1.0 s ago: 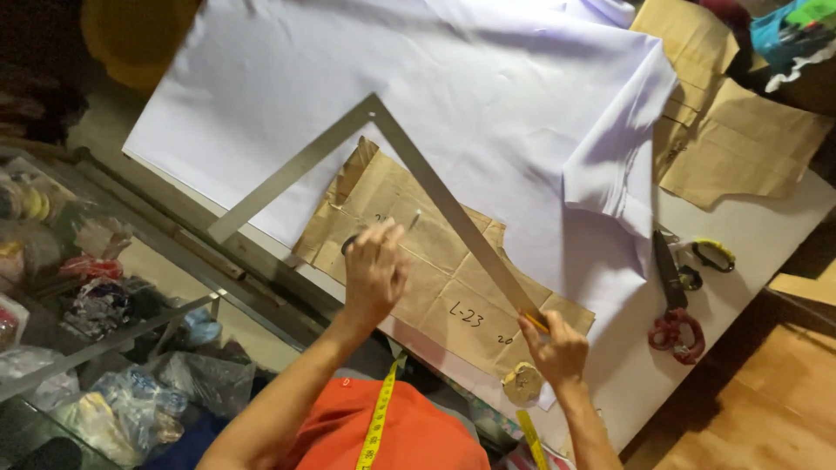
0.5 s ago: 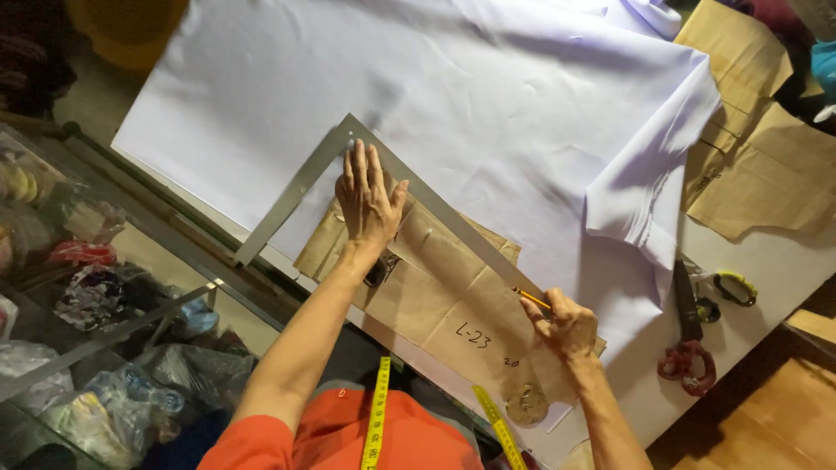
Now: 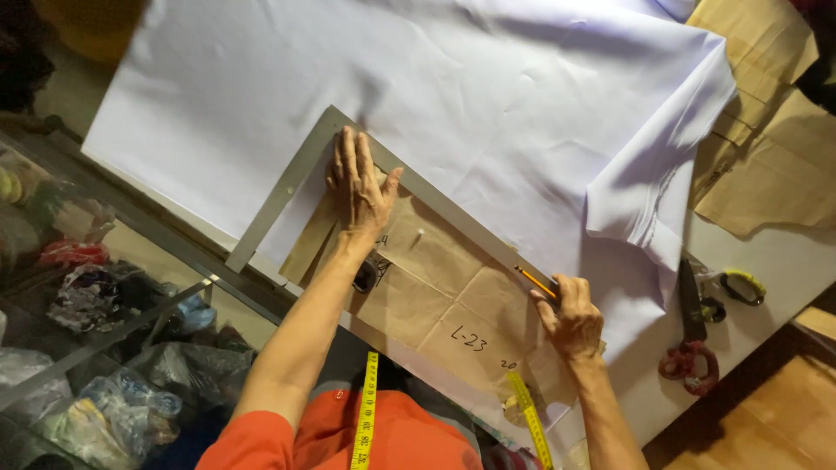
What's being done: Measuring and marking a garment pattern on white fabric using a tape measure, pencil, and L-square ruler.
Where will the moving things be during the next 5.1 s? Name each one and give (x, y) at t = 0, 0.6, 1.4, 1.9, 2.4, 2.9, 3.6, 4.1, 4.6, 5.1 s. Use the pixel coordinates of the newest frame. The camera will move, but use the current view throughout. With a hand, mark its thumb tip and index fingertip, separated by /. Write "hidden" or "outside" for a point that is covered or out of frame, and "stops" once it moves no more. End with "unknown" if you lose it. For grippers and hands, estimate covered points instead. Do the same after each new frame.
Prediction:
metal L-square ruler: (410, 180) (405, 170) (402, 169) (406, 169) (386, 149) (401, 162) (406, 170) (414, 176) (489, 181) (817, 302)
yellow-orange pencil: (541, 286) (542, 285) (543, 282) (509, 220) (404, 143) (460, 184) (557, 280) (541, 274) (576, 352) (665, 416)
left hand: (402, 171)/(362, 135) (415, 175)/(366, 132) (414, 173)/(364, 131) (406, 167)/(356, 128) (407, 162)/(356, 123) (408, 164)/(359, 125) (412, 167)/(361, 129) (392, 168)/(350, 131) (402, 285)/(400, 265) (481, 365)/(494, 342)
right hand: (535, 295)/(553, 279) (557, 292)/(561, 273) (556, 287)/(562, 272) (480, 201)/(471, 199) (386, 139)/(383, 130) (443, 179)/(440, 172) (555, 262)/(551, 262) (535, 276)/(546, 265) (578, 354)/(597, 342) (678, 410)/(678, 412)

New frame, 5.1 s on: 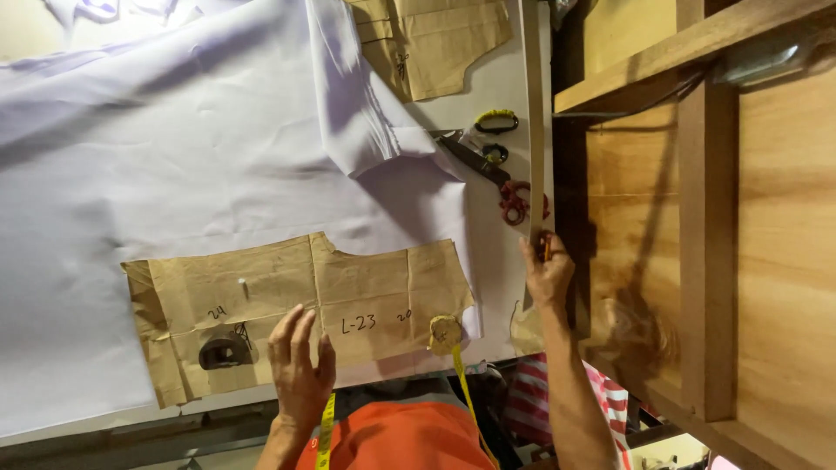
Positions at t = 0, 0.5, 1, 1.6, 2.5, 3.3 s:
metal L-square ruler: (533, 91) (546, 93) (540, 83) (544, 157) stops
yellow-orange pencil: (545, 248) (558, 157) (552, 97) (487, 145) (728, 209) (730, 220)
left hand: (325, 336)/(310, 312) (325, 352)/(316, 328) (303, 353)/(293, 331) (332, 342)/(327, 319) (354, 334)/(354, 314) (341, 360)/(341, 340)
right hand: (524, 240)/(531, 240) (530, 151)/(538, 163) (525, 103)/(547, 108) (485, 151)/(488, 145) (742, 224)/(744, 222) (516, 216)/(510, 211)

